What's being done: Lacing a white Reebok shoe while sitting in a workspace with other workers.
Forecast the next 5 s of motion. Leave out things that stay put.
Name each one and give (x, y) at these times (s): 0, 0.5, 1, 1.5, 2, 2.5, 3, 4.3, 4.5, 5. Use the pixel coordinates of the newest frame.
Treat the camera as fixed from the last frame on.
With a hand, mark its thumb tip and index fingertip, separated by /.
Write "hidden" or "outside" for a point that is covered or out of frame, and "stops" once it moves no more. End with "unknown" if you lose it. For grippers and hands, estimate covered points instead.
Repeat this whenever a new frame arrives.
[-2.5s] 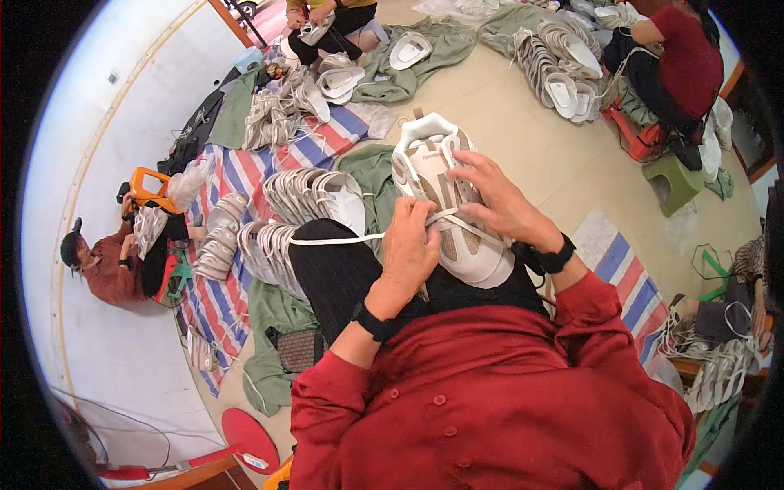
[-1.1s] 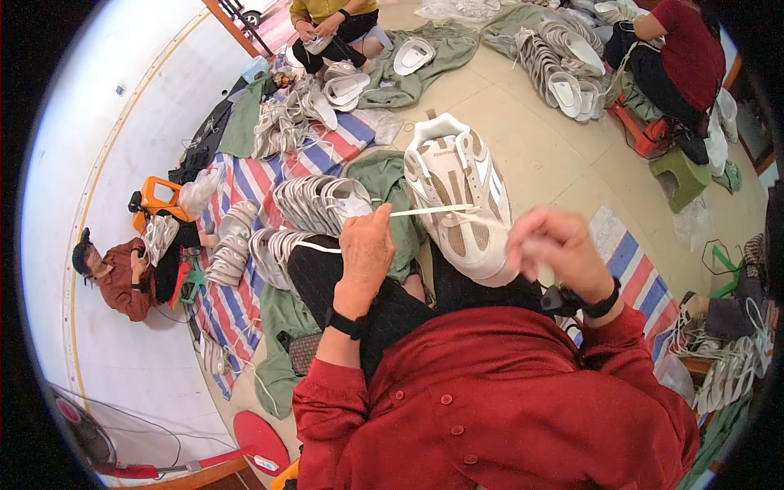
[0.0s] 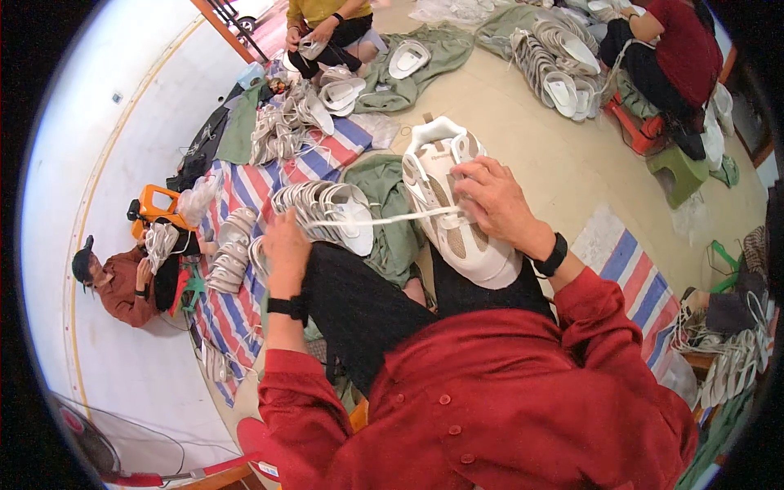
white shoelace: (435, 213) (443, 212) (449, 211) (454, 209) (455, 208) (451, 211) (459, 218) (430, 231) (431, 236) (432, 221)
left hand: (293, 225)/(292, 217) (427, 271)/(428, 261) (429, 219)/(432, 194) (441, 219)/(444, 201) (438, 218)/(439, 205) (432, 215)/(430, 209) (431, 223)/(430, 216) (246, 313)/(246, 311) (243, 327)/(243, 324) (353, 265)/(345, 248)
right hand: (468, 201)/(464, 192) (472, 206)/(473, 200) (472, 205)/(472, 196) (474, 203)/(477, 196) (472, 208)/(474, 200) (477, 202)/(484, 197) (486, 201)/(498, 200) (488, 203)/(500, 201) (488, 203)/(499, 203) (482, 198)/(492, 199)

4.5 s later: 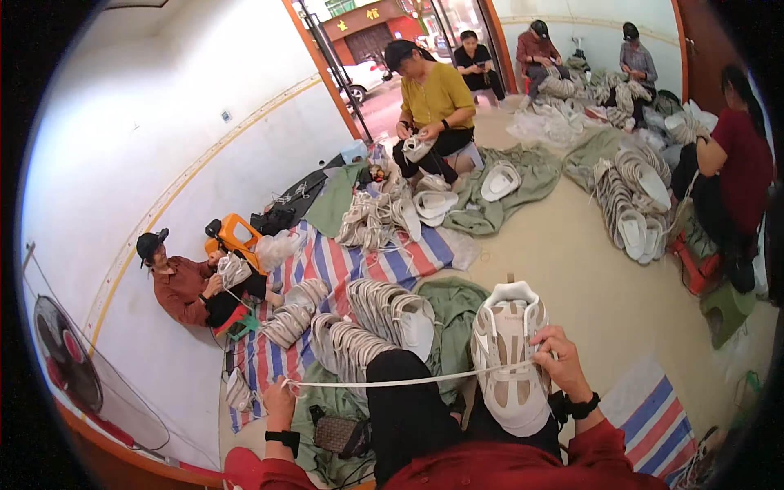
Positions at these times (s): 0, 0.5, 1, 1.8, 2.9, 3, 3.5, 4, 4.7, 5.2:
white shoelace: (480, 372) (484, 362) (489, 360) (494, 356) (485, 351) (486, 353) (485, 355) (489, 355) stops
left hand: (287, 387)/(288, 385) (407, 379)/(405, 363) (408, 370)/(405, 353) (404, 369)/(401, 353) (408, 363)/(402, 348) (408, 364)/(403, 349) (407, 365)/(403, 350) (401, 366)/(398, 352) stops
right hand: (535, 357)/(544, 358) (531, 351)/(540, 354) (536, 349)/(542, 351) (537, 346)/(543, 349) (549, 332)/(552, 337) (549, 332)/(553, 337) (547, 334)/(556, 339) (545, 340)/(550, 346) (539, 348)/(546, 352) (541, 348)/(546, 351)

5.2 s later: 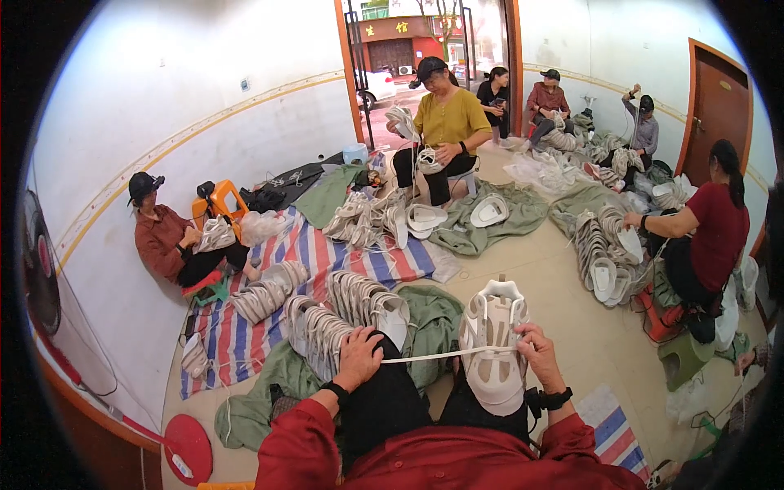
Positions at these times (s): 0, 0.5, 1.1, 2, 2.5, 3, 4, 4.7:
white shoelace: (475, 350) (475, 351) (478, 349) (484, 352) (495, 348) (492, 349) stops
left hand: (380, 350)/(380, 337) (380, 351)/(380, 337) (379, 351)/(379, 337) (441, 364)/(440, 358) (439, 369)/(444, 356) (438, 366)/(444, 361) (453, 305)/(451, 294) (439, 317)/(442, 312)
right hand: (518, 346)/(522, 350) (518, 346)/(522, 350) (518, 346)/(520, 350) (513, 348)/(516, 352) (517, 335)/(522, 343) (511, 326)/(515, 331) (509, 295)/(504, 295) (484, 292)/(474, 286)

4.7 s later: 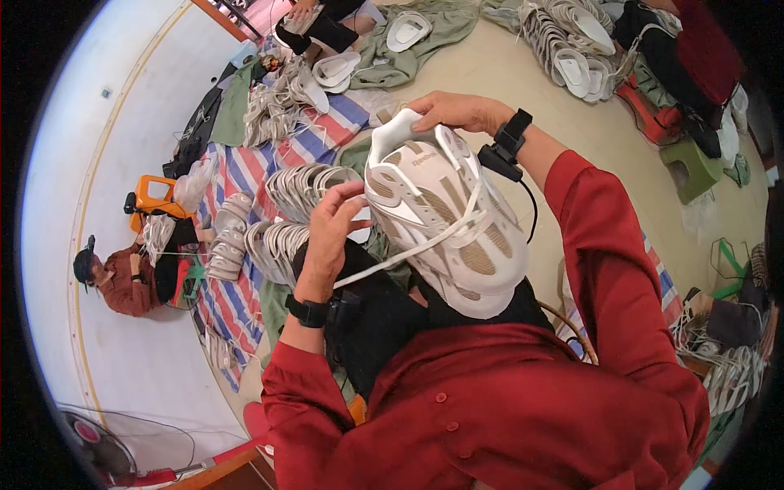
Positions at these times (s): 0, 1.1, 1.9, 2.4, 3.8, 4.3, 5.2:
white and beige Reebok shoe upper: (441, 214) (415, 237) (425, 228) (433, 222) (424, 212) (431, 215) (435, 219)
white shoelace: (445, 234) (445, 234) (445, 234) (420, 242) (426, 227) (429, 230) (420, 256)
left hand: (358, 196)/(365, 184) (362, 184)/(370, 178) (368, 250)/(362, 233) (353, 295)/(355, 287) (230, 380)/(230, 383) (220, 396)/(221, 397) (211, 397)/(213, 396)
right hand: (412, 130)/(397, 127) (380, 165)/(371, 161) (457, 166)/(447, 160) (481, 202)/(472, 193) (683, 262)/(684, 253) (707, 274)/(710, 267) (594, 199)/(591, 200)

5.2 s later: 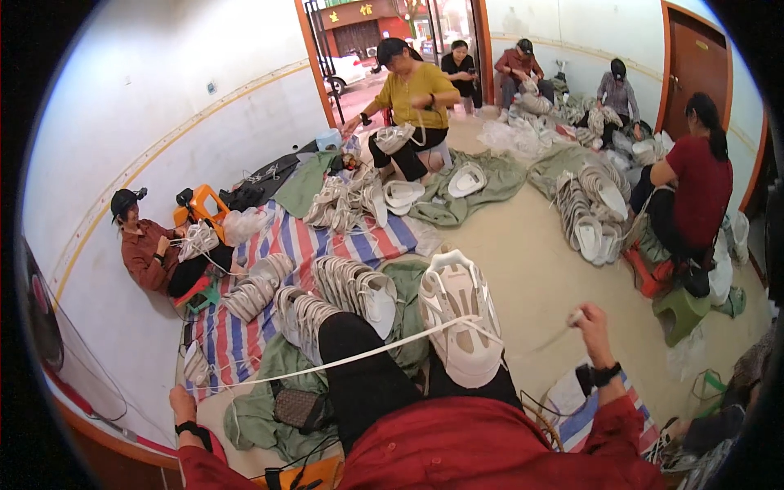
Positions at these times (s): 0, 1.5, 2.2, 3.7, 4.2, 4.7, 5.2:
left hand: (184, 393)/(185, 393) (437, 317)/(437, 315) (439, 319)/(442, 312) (446, 309)/(444, 295) (439, 321)/(438, 314) (444, 317)/(447, 314) (451, 315)/(450, 313)
right hand: (575, 314)/(573, 315) (488, 306)/(487, 304) (484, 305)/(486, 305) (466, 296)/(462, 291) (486, 304)/(486, 300) (488, 304)/(482, 303) (492, 304)/(485, 305)

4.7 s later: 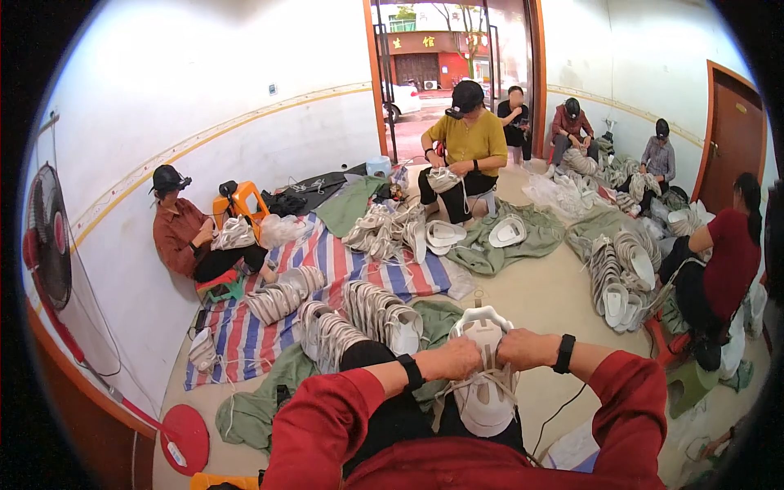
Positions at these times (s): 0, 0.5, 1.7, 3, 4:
white and beige Reebok shoe upper: (483, 370) (486, 370) (490, 369) (484, 362) (497, 346)
white shoelace: (481, 379) (485, 378) (490, 378) (487, 361) (450, 436)
left hand: (467, 368)/(471, 366) (474, 368)/(473, 366) (480, 370)/(480, 367) (495, 388)/(497, 379) (521, 399)/(521, 395)
right hand: (512, 364)/(506, 362) (515, 365)/(509, 364) (498, 353)/(502, 353) (490, 354)/(494, 357) (291, 445)/(299, 437)

